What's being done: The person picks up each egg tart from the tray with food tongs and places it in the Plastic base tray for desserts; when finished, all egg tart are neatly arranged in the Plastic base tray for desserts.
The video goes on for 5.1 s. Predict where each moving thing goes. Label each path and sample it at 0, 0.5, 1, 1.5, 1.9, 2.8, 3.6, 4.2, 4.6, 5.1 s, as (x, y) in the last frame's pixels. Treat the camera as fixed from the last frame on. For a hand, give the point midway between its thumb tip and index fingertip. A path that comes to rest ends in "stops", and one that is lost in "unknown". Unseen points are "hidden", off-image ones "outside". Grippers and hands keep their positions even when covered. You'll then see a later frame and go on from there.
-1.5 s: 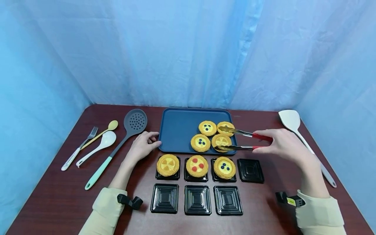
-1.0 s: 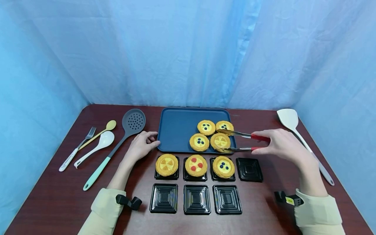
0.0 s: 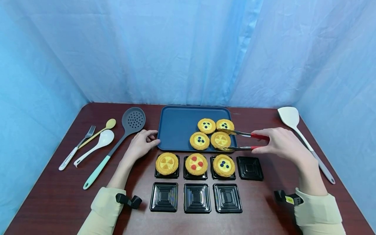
metal food tongs with red handles: (247, 141) (247, 140) (247, 141) (247, 141) (247, 140) (272, 143) (287, 163) (284, 164) stops
egg tart with yellow fruit wedges: (221, 140) (221, 140) (221, 140) (221, 140) (221, 140) (241, 142) (254, 162) stops
right hand: (254, 143) (254, 143) (254, 142) (254, 142) (254, 142) (280, 146) (296, 163) (293, 164) stops

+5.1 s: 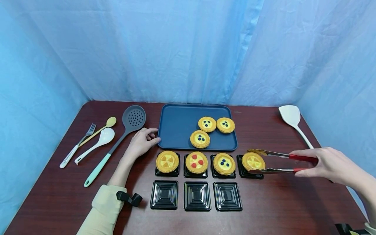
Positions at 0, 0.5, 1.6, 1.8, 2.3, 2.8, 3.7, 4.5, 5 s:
metal food tongs with red handles: (284, 163) (285, 163) (259, 128) (254, 127) (252, 127) (252, 129) (250, 125) stops
right hand: (293, 163) (294, 164) (267, 130) (261, 129) (260, 130) (258, 131) (257, 127) stops

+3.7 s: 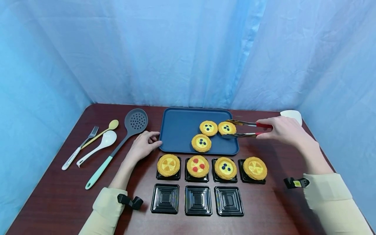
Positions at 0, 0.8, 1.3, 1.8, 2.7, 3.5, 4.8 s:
metal food tongs with red handles: (251, 129) (251, 129) (251, 129) (252, 129) (220, 142) (190, 179) (189, 181)
egg tart with three blueberries: (227, 129) (227, 129) (227, 129) (228, 129) (191, 148) (165, 193) (165, 196)
right hand: (259, 131) (259, 131) (259, 130) (259, 130) (231, 143) (201, 174) (199, 176)

